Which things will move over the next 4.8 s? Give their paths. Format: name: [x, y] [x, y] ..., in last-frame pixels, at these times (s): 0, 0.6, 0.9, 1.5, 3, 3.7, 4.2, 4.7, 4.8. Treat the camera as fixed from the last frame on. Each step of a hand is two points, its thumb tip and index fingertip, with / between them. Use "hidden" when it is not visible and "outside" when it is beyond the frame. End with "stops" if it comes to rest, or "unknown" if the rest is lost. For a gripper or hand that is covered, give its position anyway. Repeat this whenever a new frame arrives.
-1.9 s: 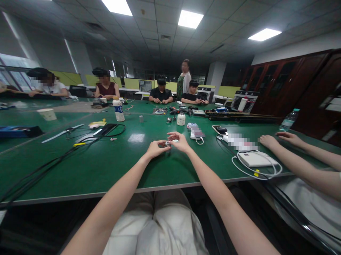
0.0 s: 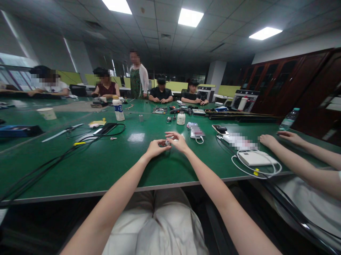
right hand: [166, 139]/[165, 134] [168, 138]/[166, 133] [166, 139]/[165, 132] [168, 138]/[165, 133] [168, 137]/[166, 134] [171, 140]/[170, 131] [174, 149]/[169, 137] [170, 138]/[169, 129] [169, 139]/[167, 132]

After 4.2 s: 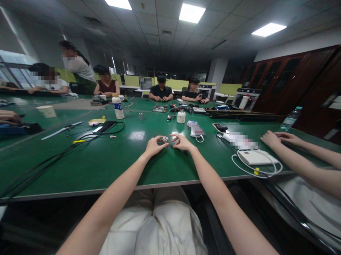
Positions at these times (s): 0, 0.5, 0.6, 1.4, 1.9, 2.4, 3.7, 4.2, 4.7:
left hand: [169, 144]/[166, 138] [169, 145]/[168, 139] [169, 145]/[168, 140] [168, 144]/[168, 140] [169, 145]/[167, 140] [170, 146]/[167, 141] [158, 144]/[161, 134] [158, 141]/[160, 139] [164, 138]/[167, 133]
right hand: [174, 147]/[169, 136] [170, 137]/[169, 128] [169, 138]/[167, 130] [168, 139]/[165, 139] [166, 139]/[165, 137] [166, 138]/[165, 138] [166, 148]/[166, 135] [162, 147]/[162, 139] [162, 146]/[162, 139]

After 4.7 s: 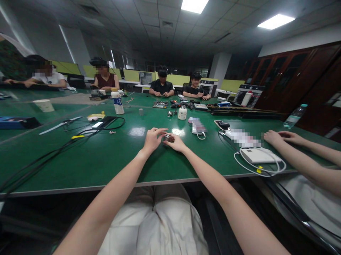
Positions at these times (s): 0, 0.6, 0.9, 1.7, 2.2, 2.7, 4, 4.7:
right hand: [163, 143]/[163, 135] [162, 143]/[163, 135] [163, 143]/[163, 136] [167, 133]/[165, 129] [166, 132]/[167, 127] [174, 147]/[172, 140] [170, 131]/[169, 127] [174, 145]/[173, 140]

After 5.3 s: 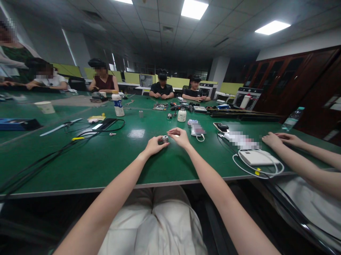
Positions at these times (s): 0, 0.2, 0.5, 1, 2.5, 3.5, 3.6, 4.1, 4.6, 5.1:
right hand: [167, 135]/[168, 133] [164, 137]/[164, 134] [163, 136]/[163, 134] [163, 136]/[163, 131] [164, 136]/[163, 132] [174, 150]/[179, 145] [173, 148]/[179, 144] [161, 135]/[170, 137] [162, 133]/[169, 133] [173, 146]/[178, 143]

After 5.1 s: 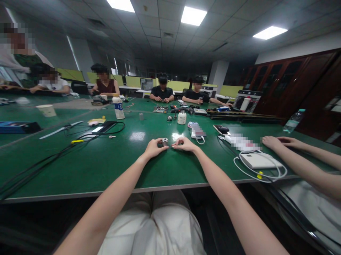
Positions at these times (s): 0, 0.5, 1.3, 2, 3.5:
right hand: [172, 149]/[178, 146] [166, 136]/[174, 137] [164, 134]/[170, 134] [169, 141]/[172, 138] [165, 135]/[165, 132]

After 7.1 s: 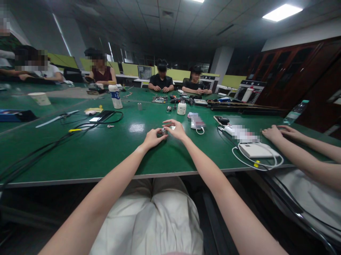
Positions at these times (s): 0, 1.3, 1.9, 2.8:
right hand: [164, 128]/[162, 124] [171, 137]/[171, 132] [163, 128]/[161, 124] [170, 131]/[169, 126]

